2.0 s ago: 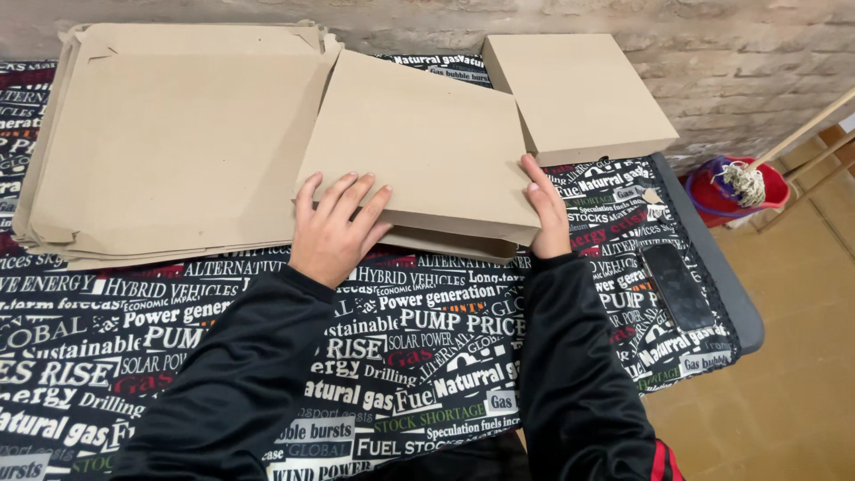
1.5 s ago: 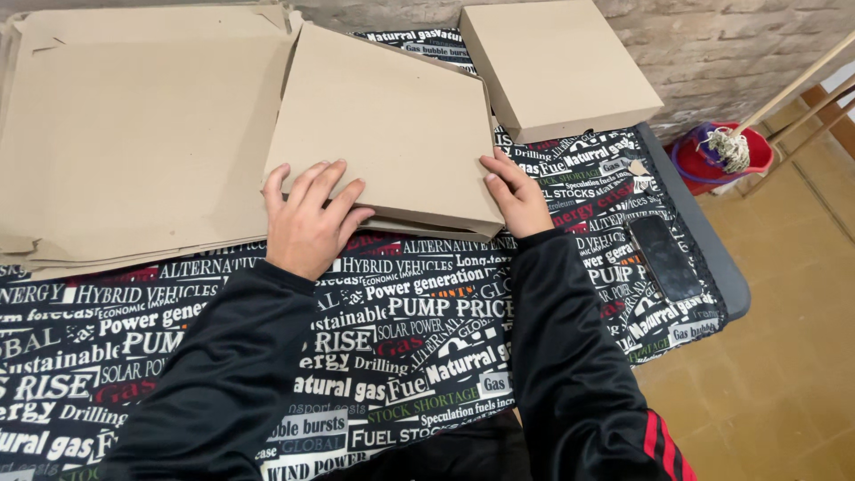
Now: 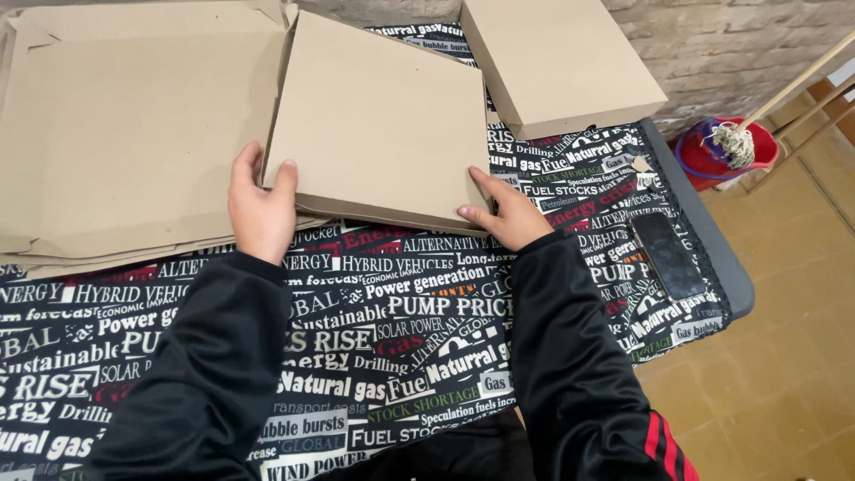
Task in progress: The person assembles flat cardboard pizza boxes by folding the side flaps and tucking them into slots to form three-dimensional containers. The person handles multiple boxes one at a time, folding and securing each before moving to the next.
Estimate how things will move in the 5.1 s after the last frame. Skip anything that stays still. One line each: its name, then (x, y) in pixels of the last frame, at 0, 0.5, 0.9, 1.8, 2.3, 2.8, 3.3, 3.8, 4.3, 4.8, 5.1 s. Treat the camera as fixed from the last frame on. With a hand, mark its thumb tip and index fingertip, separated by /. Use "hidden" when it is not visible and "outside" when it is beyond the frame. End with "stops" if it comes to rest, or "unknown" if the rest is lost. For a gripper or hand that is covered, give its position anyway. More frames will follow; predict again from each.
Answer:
brown cardboard pizza box: (379, 123) (370, 115) (384, 142) (588, 81) (577, 56) (573, 43) (572, 40) (568, 41) stops
left hand: (292, 167)/(257, 147) (231, 138)/(232, 117) (186, 113)/(243, 106) (340, 197)/(340, 182) (342, 198)/(343, 186) (343, 198)/(346, 187) (346, 201)/(348, 189) (359, 214)/(354, 191) (354, 215)/(354, 191) (323, 236)/(324, 188) (301, 235)/(297, 185)
right hand: (459, 210)/(470, 168) (517, 175)/(542, 121) (522, 160)/(518, 144) (604, 135)/(624, 150) (520, 128)/(576, 106) (524, 116)/(575, 88) (520, 119)/(566, 88) (515, 134)/(562, 94) (516, 142)/(568, 103) (437, 198)/(454, 162) (398, 232)/(405, 193)

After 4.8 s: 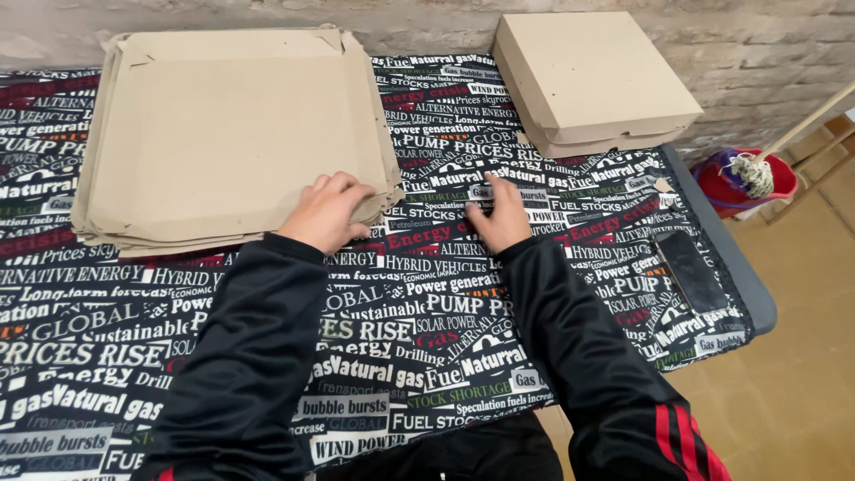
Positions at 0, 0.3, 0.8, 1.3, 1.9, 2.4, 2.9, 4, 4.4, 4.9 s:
brown cardboard pizza box: (240, 134) (240, 134) (237, 133) (234, 132) (241, 124) (326, 133) (368, 130) (368, 138) stops
left hand: (368, 235)/(371, 192) (350, 233)/(347, 189) (341, 227)/(338, 204) (348, 223)/(342, 204) (338, 203)/(336, 202) (422, 225)/(414, 223) (319, 181)/(322, 175) (300, 252)/(301, 242) (301, 249)/(300, 242) (304, 234)/(305, 229)
right hand: (470, 207)/(486, 174) (433, 236)/(441, 200) (434, 236)/(438, 209) (434, 236)/(438, 209) (434, 234)/(437, 200) (435, 225)/(432, 211) (492, 195)/(491, 189) (433, 218)/(424, 209) (417, 233)/(410, 216) (401, 244)/(395, 219)

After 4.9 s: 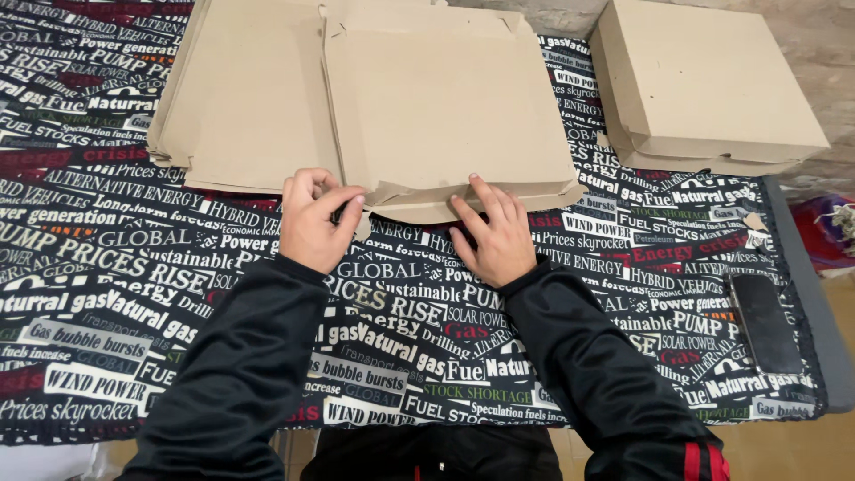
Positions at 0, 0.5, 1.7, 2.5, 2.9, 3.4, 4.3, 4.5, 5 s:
brown cardboard pizza box: (448, 107) (457, 103) (455, 104) (459, 108) (455, 108) (420, 142) (443, 131) (456, 121) (463, 115)
left hand: (359, 196)/(360, 192) (380, 198)/(384, 189) (367, 216)/(368, 212) (388, 212)/(390, 210) (336, 189)/(331, 160) (311, 180)/(319, 154) (419, 243)/(434, 239) (365, 211)/(377, 202) (361, 198)/(361, 194)
right hand: (453, 226)/(452, 199) (453, 227)/(453, 198) (470, 207)/(472, 202) (469, 207)/(471, 205) (472, 206)/(482, 184) (467, 239)/(449, 245) (468, 234)/(459, 219) (493, 218)/(485, 209) (478, 216)/(446, 209)

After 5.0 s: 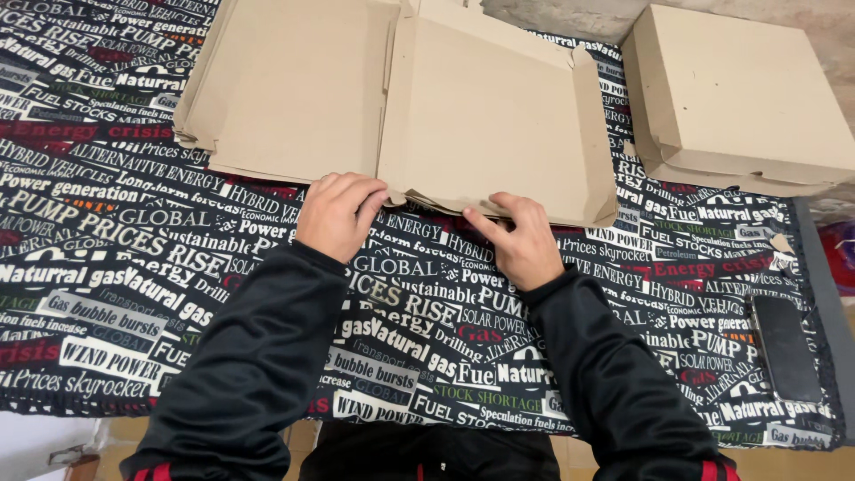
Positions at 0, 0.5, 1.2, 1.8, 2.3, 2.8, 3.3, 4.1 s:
brown cardboard pizza box: (494, 115) (498, 113) (510, 114) (509, 114) (511, 110) (513, 111) (471, 137) (450, 123)
left hand: (384, 193)/(385, 188) (392, 189)/(388, 188) (417, 190)/(420, 183) (374, 194)/(382, 182) (395, 189)/(399, 185) (412, 186)/(418, 181) (348, 163)/(330, 143) (391, 200)/(362, 141)
right hand: (501, 219)/(470, 209) (468, 240)/(459, 209) (465, 238)/(459, 199) (484, 224)/(465, 206) (473, 198)/(476, 195) (469, 201)/(470, 198) (461, 253)/(443, 249) (462, 237)/(453, 214)

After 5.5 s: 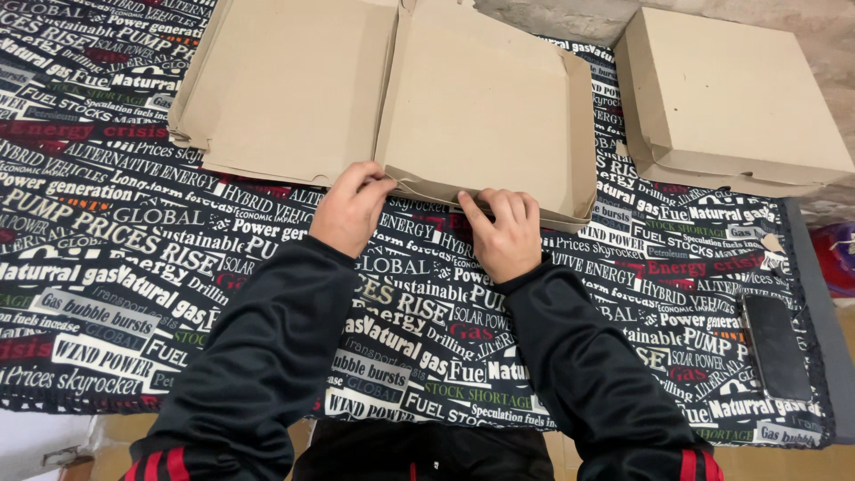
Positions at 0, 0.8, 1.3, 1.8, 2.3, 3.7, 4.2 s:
brown cardboard pizza box: (484, 114) (487, 113) (487, 116) (419, 124) (450, 123) (469, 117) (479, 116)
left hand: (384, 191)/(390, 187) (396, 188)/(400, 188) (353, 167)/(365, 150) (280, 159)/(249, 124) (324, 165)/(336, 161) (347, 205)/(364, 192) (376, 193)/(380, 189)
right hand: (478, 208)/(463, 195) (465, 215)/(449, 199) (475, 212)/(463, 201) (555, 177)/(546, 176) (461, 234)/(464, 226) (478, 217)/(482, 203) (485, 212)/(474, 206)

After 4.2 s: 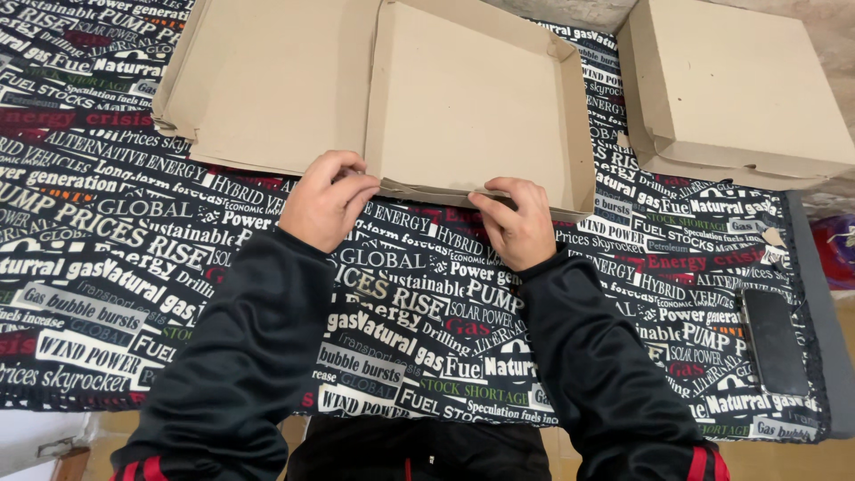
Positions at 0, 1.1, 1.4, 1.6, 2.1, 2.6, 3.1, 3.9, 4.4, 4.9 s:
brown cardboard pizza box: (478, 104) (483, 106) (486, 108) (486, 107) (487, 103) (489, 100) (512, 95) (558, 105) (538, 102) (504, 96)
left hand: (372, 185)/(375, 180) (391, 193)/(393, 185) (397, 199)/(400, 167) (399, 199)/(399, 162) (390, 197)/(378, 158) (387, 195)/(378, 157) (393, 194)/(384, 158) (392, 197)/(391, 170) stops
right hand: (484, 204)/(472, 198) (476, 207)/(469, 192) (477, 204)/(469, 194) (470, 199)/(463, 189) (400, 186)/(381, 163) (405, 158)/(398, 152) (664, 77)/(677, 81) (758, 172)/(764, 164) (679, 174)/(682, 174) (610, 190)/(606, 195)

